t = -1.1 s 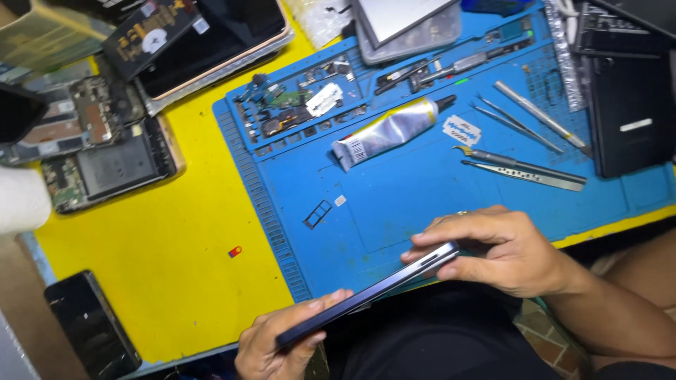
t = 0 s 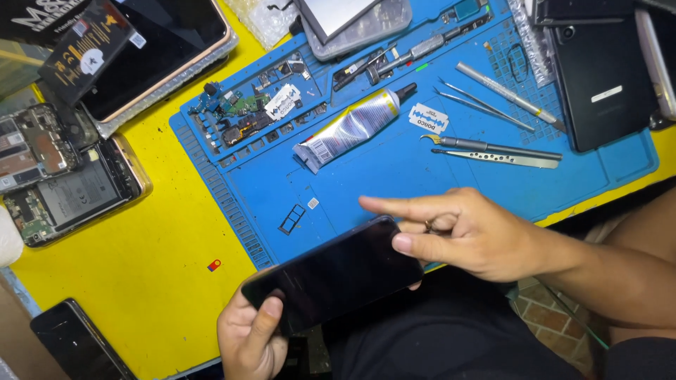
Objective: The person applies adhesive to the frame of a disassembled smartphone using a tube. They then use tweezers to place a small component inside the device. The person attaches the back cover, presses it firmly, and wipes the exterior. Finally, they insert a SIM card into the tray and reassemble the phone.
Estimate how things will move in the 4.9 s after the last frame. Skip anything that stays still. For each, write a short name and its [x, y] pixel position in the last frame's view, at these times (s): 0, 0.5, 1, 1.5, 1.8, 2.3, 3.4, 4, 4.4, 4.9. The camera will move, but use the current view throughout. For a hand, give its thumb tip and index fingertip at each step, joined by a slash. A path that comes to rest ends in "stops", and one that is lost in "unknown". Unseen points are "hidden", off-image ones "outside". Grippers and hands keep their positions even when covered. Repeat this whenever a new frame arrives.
black smartphone with blue-grey frame: [333, 277] [327, 248] [326, 230] [325, 261] [318, 273] [382, 200] [340, 266] [359, 255] stops
black SIM card tray: [292, 218] [292, 218] [292, 218] [292, 218] [292, 218] [292, 218] [292, 218] [293, 220] [280, 193] [250, 176]
small white SIM card: [313, 203] [313, 203] [313, 203] [313, 203] [313, 203] [313, 203] [313, 203] [309, 206] [320, 184] [336, 151]
left hand: [275, 301]/[275, 273] [266, 269]/[276, 245] [260, 257]/[275, 250] [267, 286]/[271, 240] [288, 339]/[277, 245] [373, 307]/[315, 185] [296, 286]/[289, 261] [287, 234]/[274, 232] [273, 213]/[263, 204] [245, 180]/[238, 174]
right hand: [399, 245]/[362, 203] [370, 205]/[340, 176] [366, 190]/[369, 200] [375, 295]/[332, 232] [347, 304]/[319, 268] [390, 267]/[393, 204] [367, 280]/[323, 263] [314, 212]/[303, 202] [310, 213]/[321, 203] [296, 193]/[311, 195]

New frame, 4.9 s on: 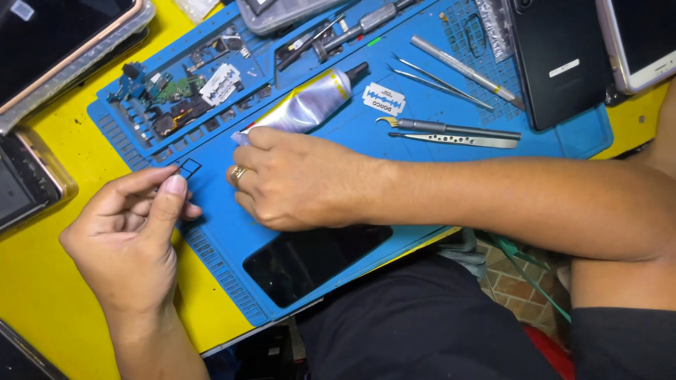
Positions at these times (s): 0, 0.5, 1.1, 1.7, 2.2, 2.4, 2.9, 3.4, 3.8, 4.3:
black smartphone with blue-grey frame: [316, 258] [316, 258] [316, 258] [316, 258] [316, 258] [316, 258] [321, 244] [334, 251] [321, 257] [322, 257]
black SIM card tray: [187, 170] [240, 150] [267, 166] [274, 167] [272, 167] [274, 174] [296, 197] [320, 220] [339, 239] [332, 246]
small white SIM card: [276, 140] [295, 88] [280, 160] [272, 153] hidden hidden hidden hidden hidden hidden
left hand: [178, 175]/[170, 169] [232, 158]/[224, 145] [240, 187]/[237, 169] [263, 191]/[252, 168] [261, 188]/[251, 171] [266, 188]/[248, 168] [322, 263]/[281, 220] [331, 276]/[310, 254] [304, 276]/[307, 250] [295, 277]/[306, 250]
right hand: [237, 188]/[256, 188] [304, 95]/[308, 91] [279, 165]/[283, 159] [271, 157]/[273, 146] [268, 168]/[255, 154] [268, 182]/[256, 169] [303, 176]/[276, 175] [314, 175]/[310, 173] [343, 250]/[330, 242] [333, 258]/[321, 256]

